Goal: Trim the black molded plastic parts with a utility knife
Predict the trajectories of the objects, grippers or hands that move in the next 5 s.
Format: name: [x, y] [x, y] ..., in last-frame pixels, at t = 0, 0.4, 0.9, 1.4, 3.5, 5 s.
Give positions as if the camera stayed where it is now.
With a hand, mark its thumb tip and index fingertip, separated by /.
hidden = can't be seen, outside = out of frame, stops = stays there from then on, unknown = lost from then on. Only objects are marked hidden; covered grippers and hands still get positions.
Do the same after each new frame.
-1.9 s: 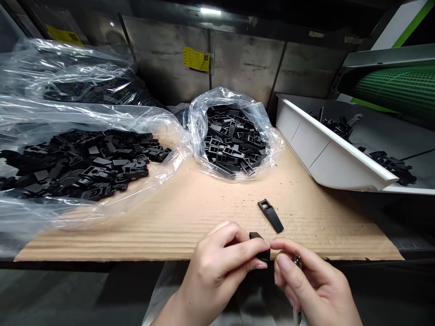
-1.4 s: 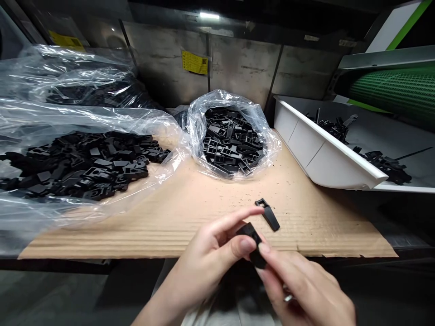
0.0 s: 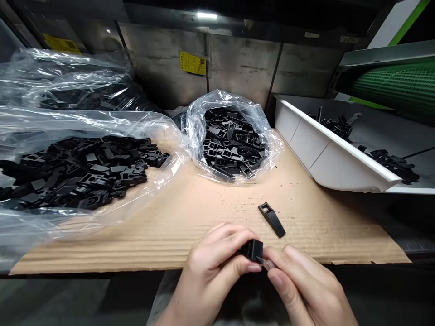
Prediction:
utility knife: [271, 266] [285, 249] [269, 254] [287, 260] [292, 240] [301, 245]
flat black plastic lever: [272, 219] [272, 219] [272, 219] [272, 219] [238, 222] [246, 229]
left hand: [255, 258]/[265, 251] [262, 268]/[267, 259] [254, 261]/[272, 249] [254, 257]/[269, 247] [238, 230]/[245, 216] [243, 232]/[251, 231]
right hand: [273, 275]/[257, 258] [288, 256]/[274, 247] [277, 252]/[271, 274] [270, 265]/[269, 279] [288, 246]/[274, 233] [262, 227]/[261, 241]

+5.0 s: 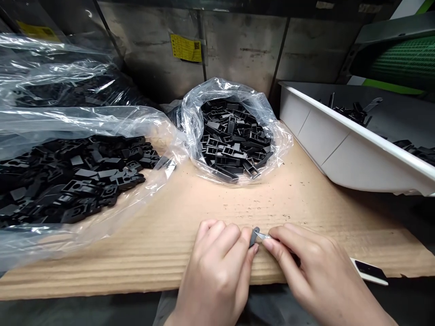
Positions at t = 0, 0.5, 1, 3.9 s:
utility knife: [319, 258] [302, 249] [323, 258] [333, 289]
flat black plastic lever: [254, 237] [256, 245] [263, 260] [262, 247]
left hand: [250, 244]/[259, 241] [250, 247]/[258, 249] [257, 259]/[269, 252] [263, 249]/[258, 215]
right hand: [271, 236]/[270, 251] [271, 235]/[265, 232] [290, 241]/[279, 247] [293, 270]/[287, 230]

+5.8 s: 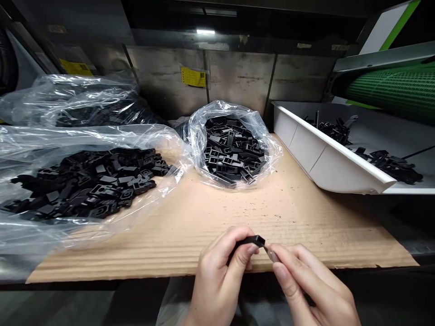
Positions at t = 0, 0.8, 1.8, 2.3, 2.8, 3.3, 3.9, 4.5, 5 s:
utility knife: hidden [276, 273] [276, 263] [293, 258] [287, 258] [266, 252] [268, 254] [266, 262] [268, 256]
flat black plastic lever: [250, 243] [256, 258] [261, 256] [255, 249] [248, 244] [245, 246] [246, 249] stops
left hand: [252, 245]/[260, 242] [252, 245]/[259, 273] [256, 247]/[269, 267] [261, 252]/[267, 254] [252, 245]/[263, 245] [251, 250]/[261, 250] [249, 252]/[261, 252] [251, 253]/[264, 249] [250, 254]/[262, 252]

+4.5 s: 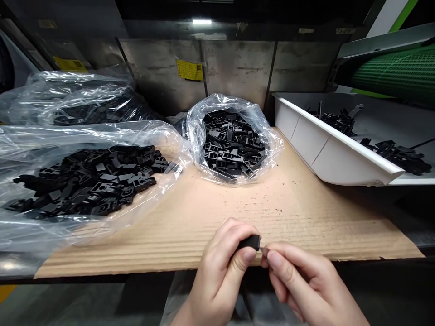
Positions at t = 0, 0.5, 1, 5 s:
utility knife: [266, 255] [269, 250] [280, 295] [303, 222]
left hand: [251, 247]/[264, 243] [250, 248]/[263, 246] [249, 246]/[260, 235] unknown
right hand: [265, 251]/[273, 288] [266, 250]/[278, 290] [268, 246]/[265, 282] [266, 217]/[256, 210]

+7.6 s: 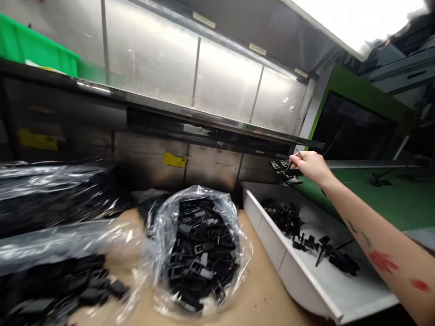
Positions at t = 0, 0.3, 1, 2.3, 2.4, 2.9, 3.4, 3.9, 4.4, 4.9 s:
black plastic sprue: [289, 169] outside hidden outside stops
right hand: [289, 162]/[290, 162] outside outside outside outside outside outside outside outside unknown

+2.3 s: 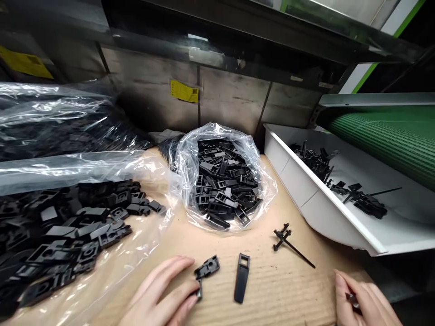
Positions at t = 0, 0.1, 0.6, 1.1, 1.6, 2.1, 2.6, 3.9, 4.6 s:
utility knife: [353, 302] [357, 305] [331, 295] [297, 312] outside outside hidden outside outside
black plastic buckle: hidden hidden [191, 294] [230, 324] [232, 325] [234, 324] [230, 322] outside outside
right hand: [339, 272]/[335, 277] [338, 273]/[335, 278] [307, 294]/[303, 266] outside/[259, 306] outside outside outside outside outside/[258, 313]

